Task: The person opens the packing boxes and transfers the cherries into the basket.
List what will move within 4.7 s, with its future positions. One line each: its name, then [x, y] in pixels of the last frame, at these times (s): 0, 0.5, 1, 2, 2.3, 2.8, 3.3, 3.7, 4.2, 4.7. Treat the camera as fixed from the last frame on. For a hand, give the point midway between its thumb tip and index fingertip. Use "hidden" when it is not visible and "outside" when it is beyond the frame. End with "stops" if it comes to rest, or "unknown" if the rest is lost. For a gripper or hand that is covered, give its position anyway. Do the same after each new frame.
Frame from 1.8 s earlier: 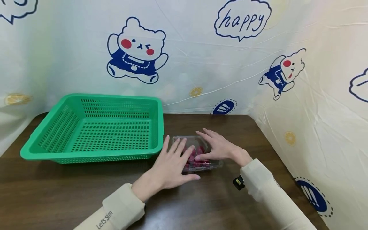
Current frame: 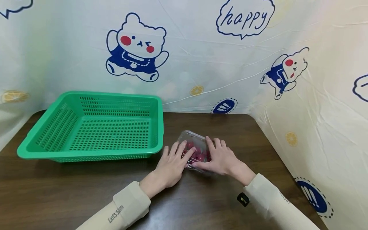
left hand: [186, 159] [183, 159] [182, 157] [178, 156] [177, 155] [174, 152] [169, 155] [170, 163] [168, 167] [169, 168]
right hand: [194, 150] [193, 155] [197, 163] [187, 162] [182, 162] [180, 163] stops

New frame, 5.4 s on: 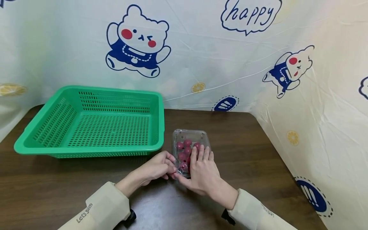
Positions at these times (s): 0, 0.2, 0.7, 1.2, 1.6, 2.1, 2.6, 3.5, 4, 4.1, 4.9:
clear plastic clamshell cherry box: [191, 153] [192, 153] [191, 153] [191, 153] [192, 152] [191, 152] [191, 153] [192, 152] [196, 151] [196, 151] [200, 151]
right hand: [180, 161] [180, 161] [180, 160] [179, 162] [180, 160] [180, 156] [189, 151] [206, 145] [227, 145] [230, 146] [236, 153]

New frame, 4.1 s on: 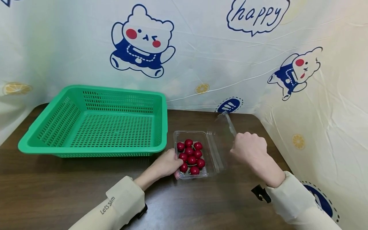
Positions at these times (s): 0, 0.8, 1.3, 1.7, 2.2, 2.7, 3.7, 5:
right hand: [235, 149] [241, 155] [240, 159] [238, 161] [236, 164] [235, 168] [232, 162] [207, 154]

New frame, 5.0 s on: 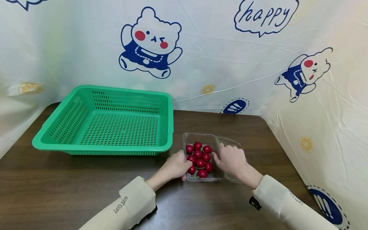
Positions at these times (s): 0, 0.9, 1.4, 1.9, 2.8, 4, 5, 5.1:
left hand: [182, 164] [182, 164] [181, 164] [180, 162] [193, 151] stops

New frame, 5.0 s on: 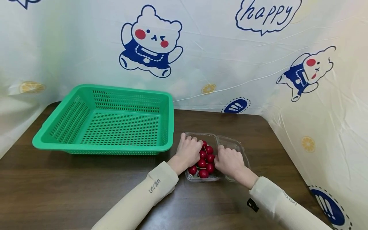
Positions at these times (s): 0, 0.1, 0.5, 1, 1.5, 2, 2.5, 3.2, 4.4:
left hand: [193, 148] [194, 148] [195, 147] [199, 144] [198, 130] [191, 118] [173, 112] [137, 111] [111, 124]

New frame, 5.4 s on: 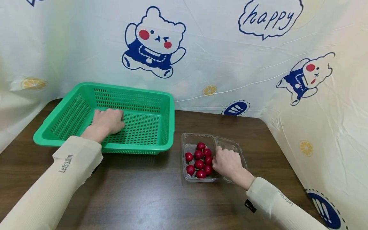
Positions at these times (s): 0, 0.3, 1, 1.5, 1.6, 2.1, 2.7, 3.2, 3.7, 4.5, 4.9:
left hand: [114, 122] [115, 120] [121, 113] [137, 109] [141, 109] [161, 114] [182, 126] [197, 139] [199, 146] [197, 153] [196, 154]

